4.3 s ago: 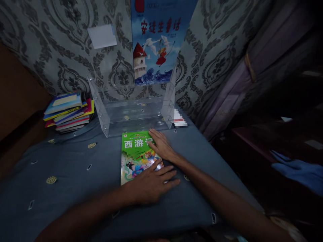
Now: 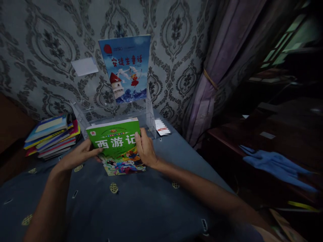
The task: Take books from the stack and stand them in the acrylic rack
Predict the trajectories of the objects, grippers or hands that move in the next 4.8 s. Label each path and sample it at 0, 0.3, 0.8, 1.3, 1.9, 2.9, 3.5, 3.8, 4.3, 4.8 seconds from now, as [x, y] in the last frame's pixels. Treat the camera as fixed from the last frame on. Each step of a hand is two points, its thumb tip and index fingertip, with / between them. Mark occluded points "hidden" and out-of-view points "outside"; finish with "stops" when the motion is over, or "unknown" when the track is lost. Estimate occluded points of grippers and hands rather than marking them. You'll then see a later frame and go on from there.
green Journey to the West book: [119, 149] [118, 148] [121, 150] [135, 135] [130, 74] [132, 94] stops
left hand: [104, 150]/[105, 137] [101, 149]/[102, 136] [103, 149]/[109, 134] [116, 137]/[119, 123] [102, 80]/[100, 51] [114, 92]/[115, 82] [117, 99]/[113, 91] [116, 99]/[115, 93] stops
right hand: [136, 133]/[134, 136] [133, 130]/[135, 133] [135, 129]/[136, 134] [151, 121]/[147, 122] [162, 51]/[154, 46] [147, 74]/[146, 80] [145, 86]/[141, 83] [145, 85]/[141, 84] [145, 85]/[142, 84] [146, 82]/[141, 76]

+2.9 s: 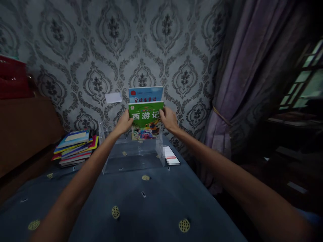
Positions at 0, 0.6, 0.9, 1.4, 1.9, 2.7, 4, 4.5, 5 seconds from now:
left hand: [132, 119]/[134, 112] [133, 124]/[131, 117] [132, 124]/[132, 119] [132, 124]/[132, 120] [132, 124]/[132, 119] [132, 124]/[130, 117] [87, 143]/[84, 135] [82, 143]/[79, 141] [78, 148]/[76, 148]
right hand: [159, 109]/[158, 113] [157, 117]/[154, 115] [157, 117]/[154, 115] [157, 117]/[154, 115] [158, 115]/[154, 110] [158, 117]/[154, 110] [153, 181]/[146, 174] [152, 184]/[146, 181] [152, 184]/[147, 182]

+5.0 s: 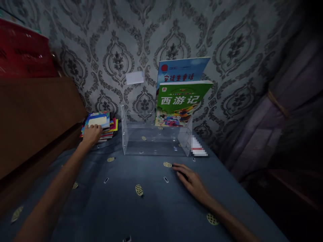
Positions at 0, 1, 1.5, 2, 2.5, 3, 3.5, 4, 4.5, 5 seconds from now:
blue book with cream text panel and barcode: [97, 122] [98, 132] [102, 145] [104, 168] [113, 193] [144, 184] [147, 171] [147, 172] [151, 173] [151, 173]
left hand: [102, 129]/[100, 128] [102, 142]/[106, 135] [103, 158]/[109, 149] [103, 181]/[111, 172] [116, 215]/[125, 200] [125, 207]/[143, 202] [130, 178]/[141, 172] [164, 189]/[163, 174] [166, 187]/[164, 179] [166, 185]/[165, 180]
right hand: [177, 172]/[171, 170] [176, 173]/[170, 170] [176, 174]/[170, 171] [176, 174]/[170, 172] [176, 174]/[170, 172] [176, 173]/[170, 168] [174, 176]/[166, 169] [169, 170]/[161, 163] [176, 179]/[167, 173] [175, 181]/[167, 177]

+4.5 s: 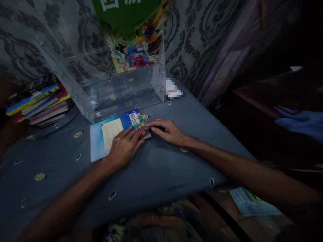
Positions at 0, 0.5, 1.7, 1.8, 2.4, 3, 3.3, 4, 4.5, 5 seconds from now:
blue book with cream text panel and barcode: [119, 134] [119, 134] [118, 133] [119, 134] [119, 132] [122, 152] [122, 145] [125, 141] [123, 142] [122, 143]
left hand: [143, 140]/[141, 132] [142, 137]/[141, 133] [142, 140]/[143, 133] [142, 141]/[143, 133] [123, 130]/[122, 127] [105, 147]/[103, 140] [106, 143]/[105, 137] [109, 139]/[107, 138] [149, 167]/[145, 147] [148, 163]/[143, 153]
right hand: [151, 128]/[141, 127] [150, 130]/[142, 130] [151, 137]/[146, 139] [150, 140]/[147, 141] [150, 140]/[147, 142] [144, 124]/[143, 129] [135, 116]/[132, 119] [135, 116]/[130, 115] [139, 123]/[129, 121] [156, 153]/[143, 158]

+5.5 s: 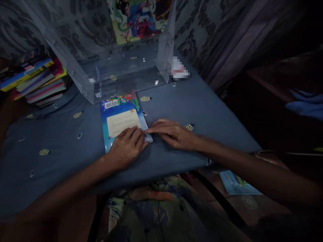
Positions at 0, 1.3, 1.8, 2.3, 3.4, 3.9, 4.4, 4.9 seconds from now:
blue book with cream text panel and barcode: [124, 122] [124, 122] [124, 123] [123, 123] [118, 127] [124, 124] [122, 121] [124, 123]
left hand: [146, 140]/[145, 134] [139, 116]/[141, 108] [136, 101]/[137, 94] [143, 122]/[144, 109] [137, 156]/[139, 135] [134, 149]/[140, 135] [133, 152]/[137, 136] [135, 152]/[140, 134]
right hand: [158, 133]/[143, 132] [160, 142]/[151, 147] [160, 142]/[150, 146] [158, 141]/[149, 145] [145, 157]/[132, 161] unknown

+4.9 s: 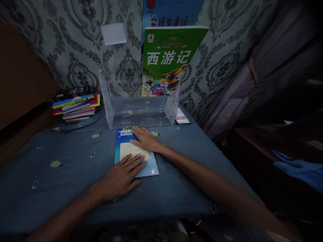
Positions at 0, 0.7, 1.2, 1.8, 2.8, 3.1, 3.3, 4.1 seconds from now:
left hand: [141, 181]/[149, 163] [127, 164]/[133, 147] [134, 165]/[138, 151] [146, 139]/[148, 133] [125, 138]/[128, 131] [126, 138]/[129, 131] [130, 141]/[132, 133] [154, 186]/[160, 164]
right hand: [129, 142]/[129, 131] [122, 184]/[121, 162] [138, 179]/[135, 155] [139, 179]/[136, 155] [135, 146]/[135, 134] [142, 136]/[140, 129] stops

